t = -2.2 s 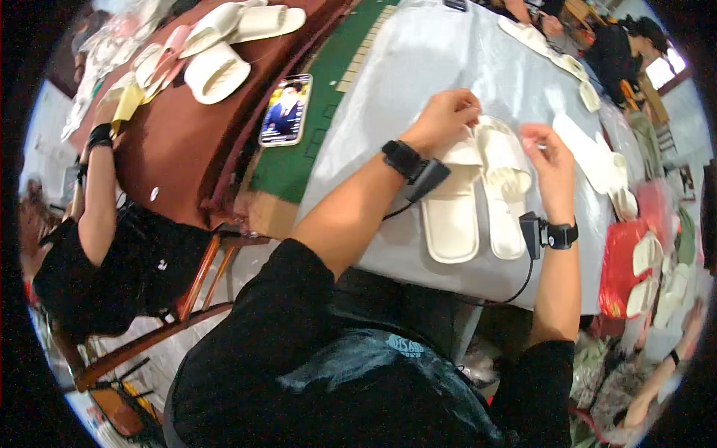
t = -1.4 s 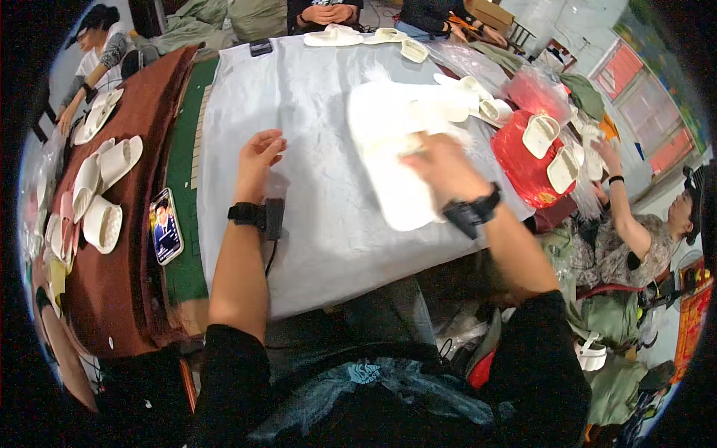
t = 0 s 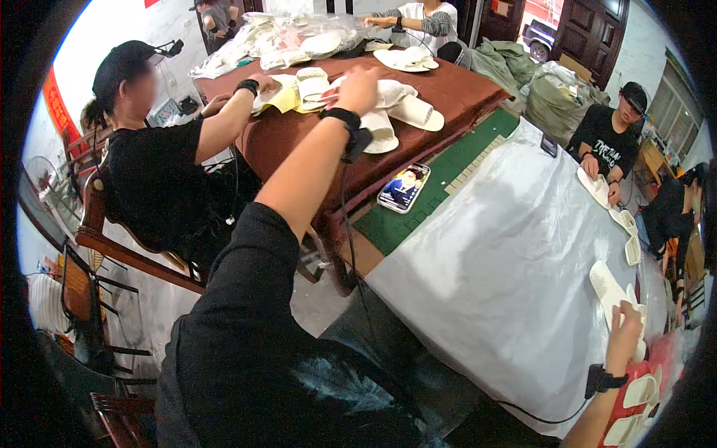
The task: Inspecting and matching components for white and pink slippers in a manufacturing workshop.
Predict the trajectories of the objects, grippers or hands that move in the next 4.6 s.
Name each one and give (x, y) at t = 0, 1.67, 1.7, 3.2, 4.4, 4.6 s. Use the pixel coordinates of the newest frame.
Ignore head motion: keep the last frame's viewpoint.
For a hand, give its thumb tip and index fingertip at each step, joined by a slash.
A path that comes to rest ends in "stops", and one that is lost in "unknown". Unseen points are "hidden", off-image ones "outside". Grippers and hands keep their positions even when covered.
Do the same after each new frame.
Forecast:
pink slipper: (334, 92) (532, 295) (533, 293) (517, 311) (517, 279) (517, 279)
pink slipper: hidden (566, 326) (568, 327) (550, 297) (543, 285) (543, 287)
left hand: (380, 88)/(376, 79) (510, 288)/(511, 280) (514, 282)/(515, 275) (503, 297)/(526, 274) (533, 295)/(543, 273) (530, 292)/(539, 276)
right hand: (622, 309)/(627, 301) (575, 360)/(569, 349) (578, 365)/(572, 353) (537, 330)/(551, 303) (591, 298)/(591, 300) (615, 295)/(616, 299)

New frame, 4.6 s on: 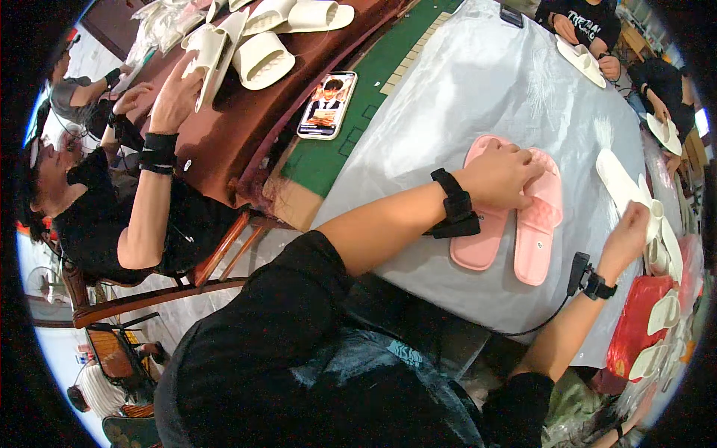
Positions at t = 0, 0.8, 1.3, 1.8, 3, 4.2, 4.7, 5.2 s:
thin clear plastic tie: hidden (590, 233) (545, 271) (478, 313) (496, 294) hidden hidden hidden
left hand: (525, 201)/(533, 178) (581, 250)/(579, 234) (544, 246)/(523, 244) (467, 321)/(448, 321) (482, 292)/(473, 283) (485, 136)/(458, 137) (482, 132)/(460, 138) (497, 137)/(474, 129)
right hand: (633, 202)/(634, 206) (594, 239)/(593, 239) (609, 260)/(611, 248) (488, 311)/(491, 295) (505, 303)/(507, 298) (526, 222)/(526, 220) (528, 241)/(533, 244) (521, 226)/(528, 227)

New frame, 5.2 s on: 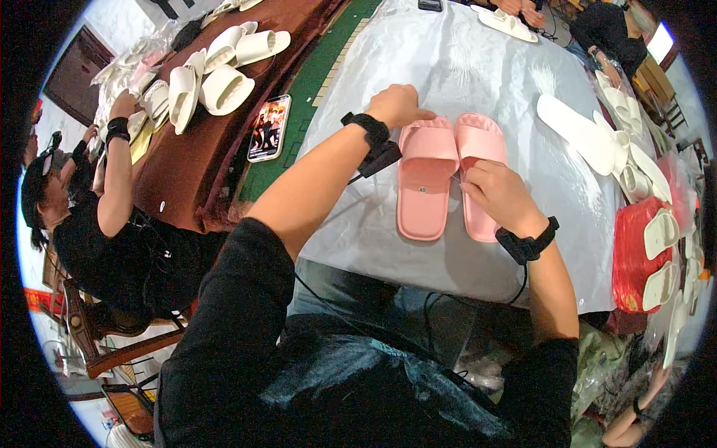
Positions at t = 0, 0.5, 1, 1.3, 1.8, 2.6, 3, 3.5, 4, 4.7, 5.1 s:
left hand: (429, 116)/(406, 116) (445, 111)/(438, 108) (446, 110)/(457, 104) (453, 117)/(464, 114) (462, 100)/(466, 104) (459, 103)/(459, 93) (473, 119)/(466, 112) (473, 118)/(471, 119) stops
right hand: (467, 187)/(475, 186) (467, 185)/(474, 184) (468, 186)/(472, 182) (468, 185)/(468, 178) (507, 140)/(507, 124) (481, 107)/(479, 107) (490, 102)/(489, 102) (486, 104)/(488, 103) (481, 110)/(481, 116) stops

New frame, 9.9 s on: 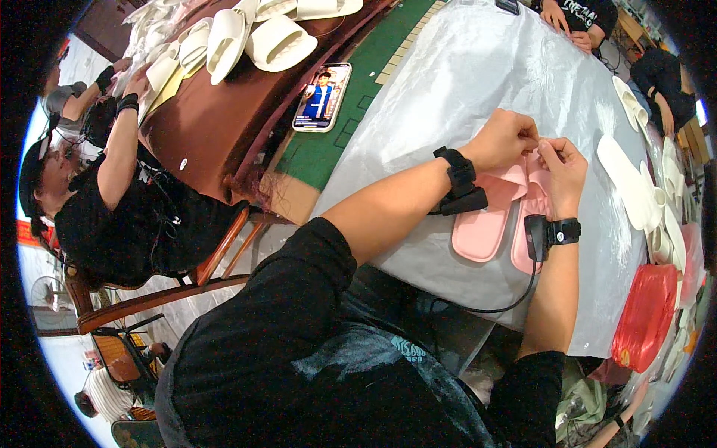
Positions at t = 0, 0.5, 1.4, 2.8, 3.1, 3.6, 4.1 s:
pink slipper: (487, 205) (487, 205) (603, 229) (657, 318) stops
pink slipper: (534, 202) (534, 202) (633, 247) (654, 353) stops
white slipper: (227, 43) (227, 43) (227, 43) (212, 13) (358, 58) (494, 269) (486, 243)
white slipper: hidden hidden hidden (234, 26) (416, 57) (394, 206) (398, 200)
left hand: (534, 144)/(532, 145) (543, 137)/(546, 136) (467, 159)/(488, 137) (217, 2)/(201, 8) (354, 90)/(349, 58) (458, 275)/(478, 259) (447, 260)/(466, 242)
right hand: (543, 142)/(540, 144) (572, 157)/(576, 144) (626, 224)/(629, 221) (611, 255)/(621, 232) (552, 213)/(592, 160) (505, 293)/(515, 232) (506, 278)/(512, 211)

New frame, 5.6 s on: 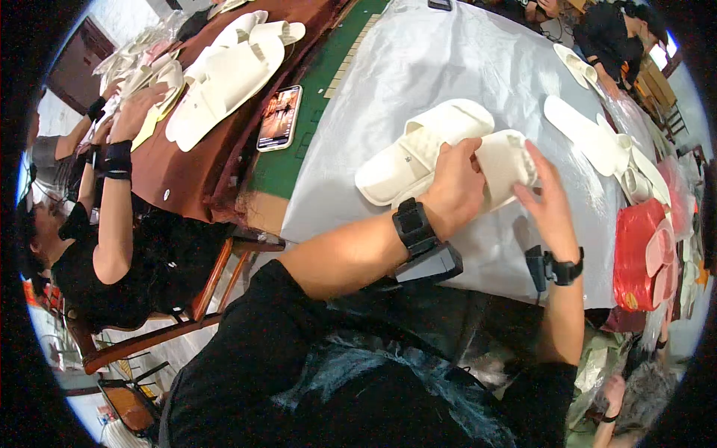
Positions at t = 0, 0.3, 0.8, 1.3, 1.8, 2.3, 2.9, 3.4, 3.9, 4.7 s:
white slipper: (493, 174) (464, 202) (457, 192) (475, 170) stops
white slipper: (420, 151) (420, 151) (418, 148) (427, 165) (421, 163) stops
left hand: (472, 139)/(484, 136) (450, 173)/(458, 158) (414, 152)/(425, 114) (415, 165)/(431, 124) (509, 240)/(508, 230) (525, 222)/(521, 231) (471, 258)/(468, 257) (407, 211)/(424, 200) (404, 160)/(418, 153) (402, 163)/(403, 166)
right hand: (521, 186)/(532, 146) (499, 183)/(504, 148) (483, 192)/(492, 148) (555, 175)/(563, 161) (562, 231)/(562, 234) (509, 262)/(508, 265) (597, 173)/(588, 160) (505, 234)/(500, 229) (486, 181)/(479, 177) (462, 210)/(463, 198)

